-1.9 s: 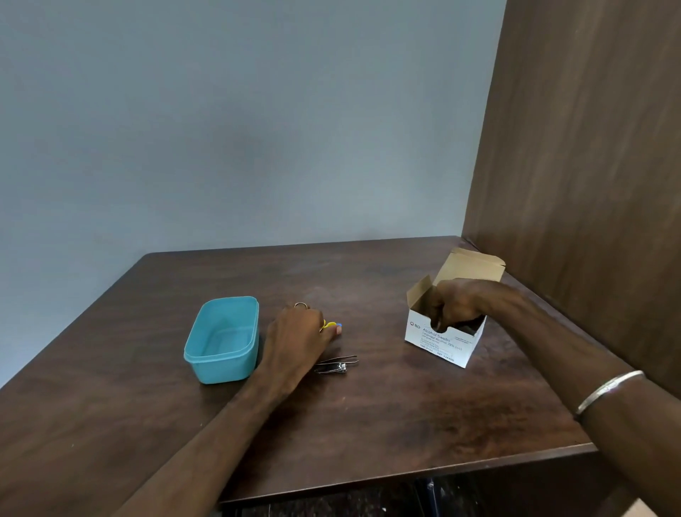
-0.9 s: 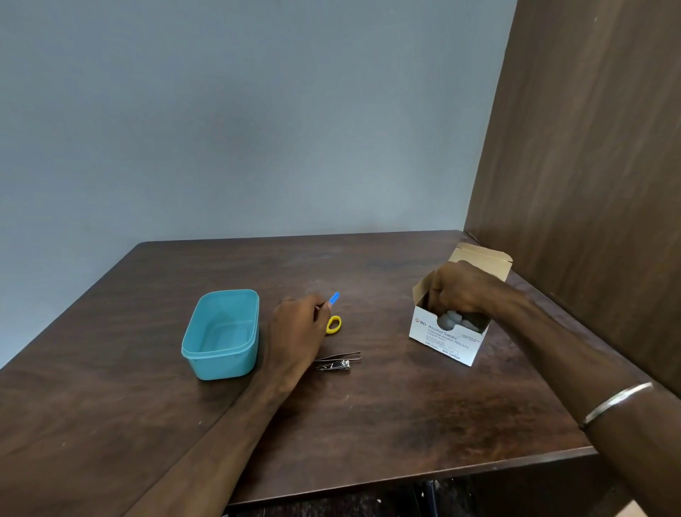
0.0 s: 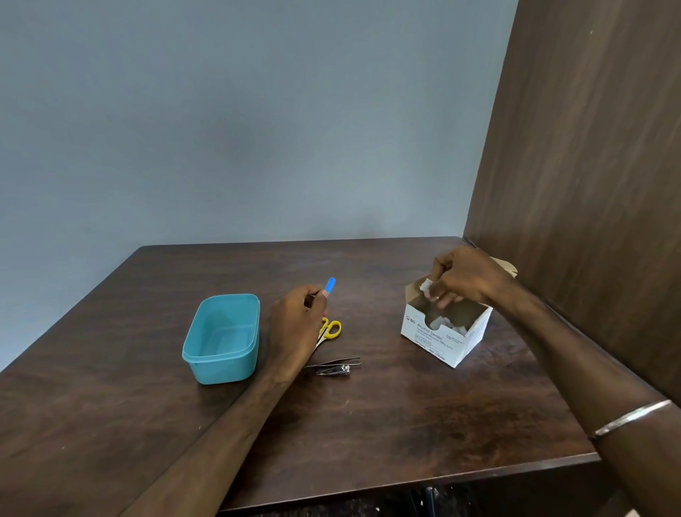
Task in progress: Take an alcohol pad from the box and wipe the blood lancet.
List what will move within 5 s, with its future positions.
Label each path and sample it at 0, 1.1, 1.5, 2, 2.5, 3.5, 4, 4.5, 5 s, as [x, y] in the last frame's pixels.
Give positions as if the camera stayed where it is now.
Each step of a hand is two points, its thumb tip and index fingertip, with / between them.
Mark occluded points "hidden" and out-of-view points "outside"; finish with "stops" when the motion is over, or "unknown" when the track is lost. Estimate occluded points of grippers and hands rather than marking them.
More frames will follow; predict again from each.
metal nail file with blue handle: [327, 292] [323, 279] [322, 278] [320, 282] [323, 287] [330, 289] [330, 292] [327, 288] [324, 286]
small white alcohol pad: [428, 288] [328, 288] [332, 283] [331, 284] [340, 276] [338, 274] [337, 276] stops
left hand: [321, 290]/[327, 297] [318, 299]/[322, 277] [320, 294]/[313, 267] [320, 292]/[310, 264] [324, 294]/[325, 285] [327, 293]/[325, 280] stops
right hand: [431, 296]/[435, 291] [324, 291]/[330, 282] [328, 285]/[330, 280] [327, 286]/[331, 281] [335, 276]/[335, 271] [335, 276]/[338, 272] [333, 280]/[338, 270] [338, 277]/[331, 269] [341, 276]/[334, 276]

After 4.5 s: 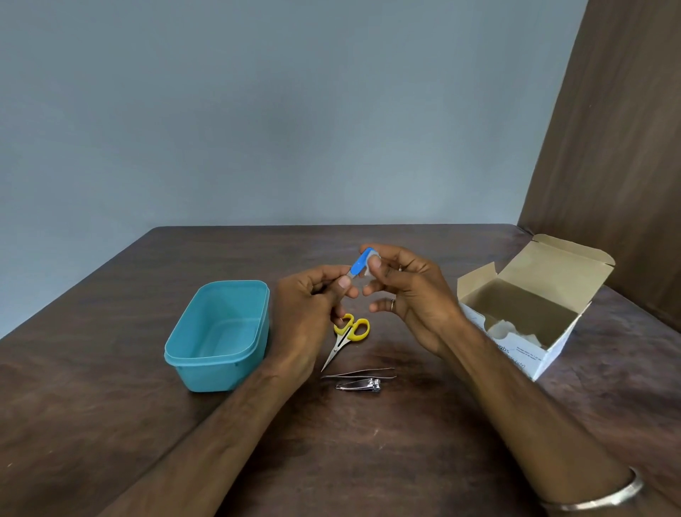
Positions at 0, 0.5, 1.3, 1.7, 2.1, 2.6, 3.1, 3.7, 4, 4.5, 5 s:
metal nail file with blue handle: [353, 272] [350, 269] [339, 273] [332, 265] [334, 278] [355, 277] [351, 276] [353, 279] [355, 277] [353, 275] [351, 267]
small white alcohol pad: [371, 260] [371, 264] [359, 282] [354, 283] [362, 284] [363, 266] [357, 265] [358, 268] [369, 258] [383, 250] [360, 277]
left hand: [345, 278]/[353, 269] [339, 272]/[353, 264] [338, 276]/[339, 244] [339, 267]/[312, 238] [330, 258]/[323, 246] [359, 275]/[351, 244] [354, 273]/[341, 244] [359, 275]/[341, 237] [356, 281]/[352, 252] [341, 284]/[350, 268] [346, 281]/[351, 266]
right hand: [369, 262]/[359, 251] [372, 259]/[363, 260] [357, 275]/[350, 274] [351, 275]/[350, 277] [359, 274]/[355, 273] [368, 256]/[361, 261] [368, 273]/[357, 266] [362, 262]/[355, 267] [374, 253]/[366, 257] [385, 248]/[380, 249] [356, 280]/[355, 274]

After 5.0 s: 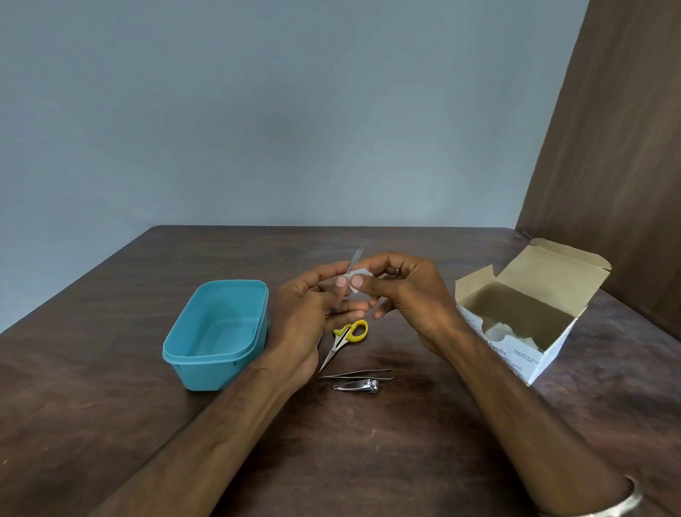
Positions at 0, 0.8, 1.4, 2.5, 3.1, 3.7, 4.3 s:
metal nail file with blue handle: [350, 269] [356, 280] [369, 272] [352, 281] [355, 279] [364, 277] [360, 275]
small white alcohol pad: [359, 278] [364, 268] [383, 251] [359, 275] [367, 265] [381, 252] [385, 254]
left hand: [345, 282]/[350, 268] [351, 282]/[359, 272] [369, 286]/[370, 276] [349, 278]/[362, 266] [355, 279]/[363, 266] [362, 286]/[370, 270] [347, 280]/[360, 265]
right hand: [355, 281]/[354, 276] [362, 269]/[364, 262] [382, 251]/[384, 246] [354, 278]/[357, 269] [363, 267]/[367, 259] [379, 256]/[382, 250] [378, 256]/[383, 248]

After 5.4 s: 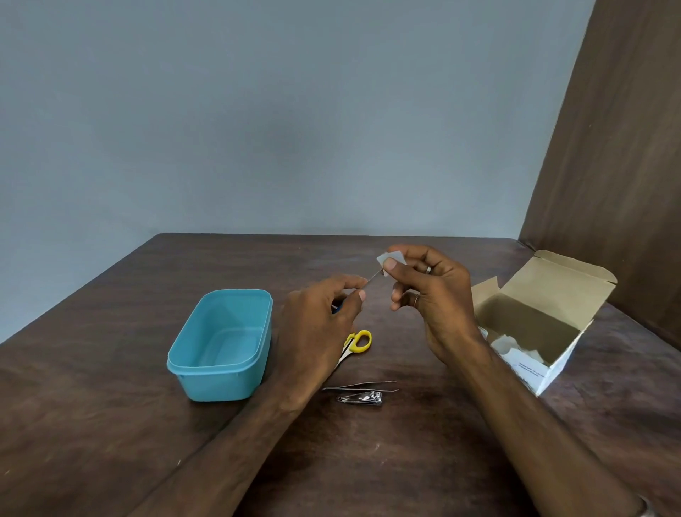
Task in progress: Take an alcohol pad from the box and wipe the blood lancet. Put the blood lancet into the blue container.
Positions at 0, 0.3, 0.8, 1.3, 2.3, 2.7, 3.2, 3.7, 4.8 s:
metal nail file with blue handle: [366, 282] [366, 284] [365, 291] [353, 293] hidden hidden hidden hidden hidden
slim blue plastic lancet tool: hidden hidden hidden [319, 352] [319, 352] [319, 352] [319, 352] hidden [363, 285]
small white alcohol pad: [390, 261] [389, 262] [381, 263] [384, 270] [367, 293] [366, 294] [367, 292] [370, 290] [370, 278]
left hand: [363, 289]/[361, 270] [357, 287]/[366, 285] [363, 291]/[367, 297] [355, 286]/[351, 283] [250, 325]/[251, 320] [255, 313]/[272, 309] [279, 273]/[277, 273] [334, 321]/[331, 320] [358, 287]/[360, 289]
right hand: [386, 265]/[389, 253] [384, 265]/[387, 251] [380, 267]/[382, 251] [381, 267]/[381, 263] [365, 294]/[363, 290] [365, 292]/[363, 288] [364, 291]/[362, 285] [366, 287]/[367, 286] [375, 275]/[367, 278]

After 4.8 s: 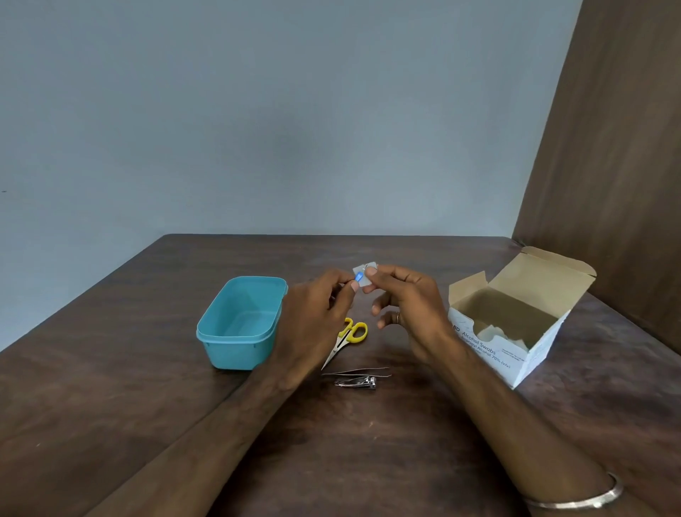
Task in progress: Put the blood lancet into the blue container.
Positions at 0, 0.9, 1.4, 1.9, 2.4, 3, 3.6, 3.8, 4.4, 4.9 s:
slim blue plastic lancet tool: [358, 278] [361, 284] [358, 289] [357, 286] [355, 283] [366, 285] [360, 284] [359, 284] [360, 274] [337, 269]
small white alcohol pad: [365, 273] [367, 270] [369, 269] [378, 259] [369, 267] [382, 259] [366, 271] [362, 274] [356, 282] [344, 297]
left hand: [353, 281]/[356, 283] [358, 286]/[358, 281] [358, 294]/[358, 272] [358, 295]/[358, 262] [350, 289]/[363, 263] [364, 294]/[365, 284] [345, 290]/[360, 300] [345, 291]/[360, 302] [351, 286]/[343, 268] [332, 258]/[332, 254]
right hand: [369, 270]/[362, 273] [368, 271]/[364, 273] [370, 269]/[367, 271] [379, 261]/[373, 260] [369, 271]/[362, 271] [381, 258]/[372, 260] [366, 273]/[357, 272] [361, 275]/[351, 276] [356, 283]/[351, 282] [340, 299]/[338, 292]

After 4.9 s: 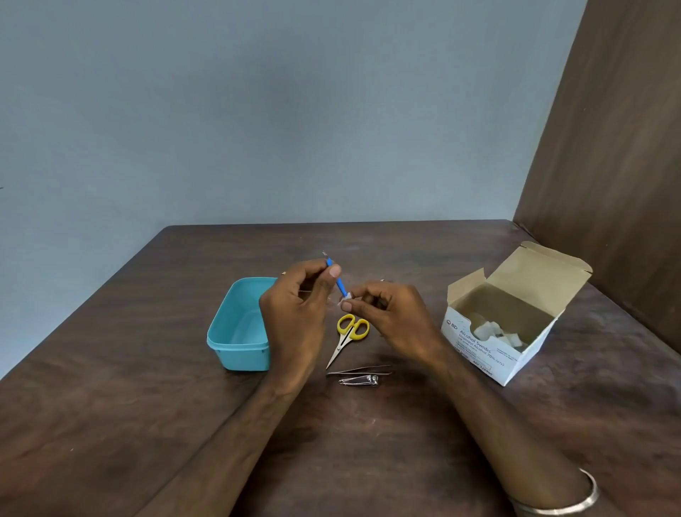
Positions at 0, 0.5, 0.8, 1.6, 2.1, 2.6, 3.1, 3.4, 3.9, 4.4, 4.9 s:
slim blue plastic lancet tool: [338, 280] [348, 264] [376, 274] [372, 278] [371, 271] [370, 271] [364, 265] [338, 295] [325, 278] [341, 275] [347, 283]
small white alcohol pad: [346, 301] [382, 264] [397, 253] [386, 257] [374, 266] [371, 265] [361, 276] [341, 306] [350, 297] [376, 265] [379, 265]
left hand: [333, 267]/[333, 263] [324, 262]/[325, 263] [361, 290]/[365, 286] [361, 295]/[360, 285] [362, 291]/[366, 285] [354, 291]/[365, 301] [348, 272]/[349, 272] [344, 271]/[343, 278] [325, 256]/[313, 255] [340, 269]/[331, 263] [343, 283]/[343, 273]
right hand: [342, 302]/[340, 296] [377, 266]/[374, 265] [396, 251]/[384, 249] [388, 256]/[375, 254] [377, 264]/[363, 261] [372, 266]/[359, 266] [357, 279]/[350, 281] [336, 309]/[330, 308] [346, 298]/[344, 297] [372, 268]/[369, 269] [377, 265]/[375, 262]

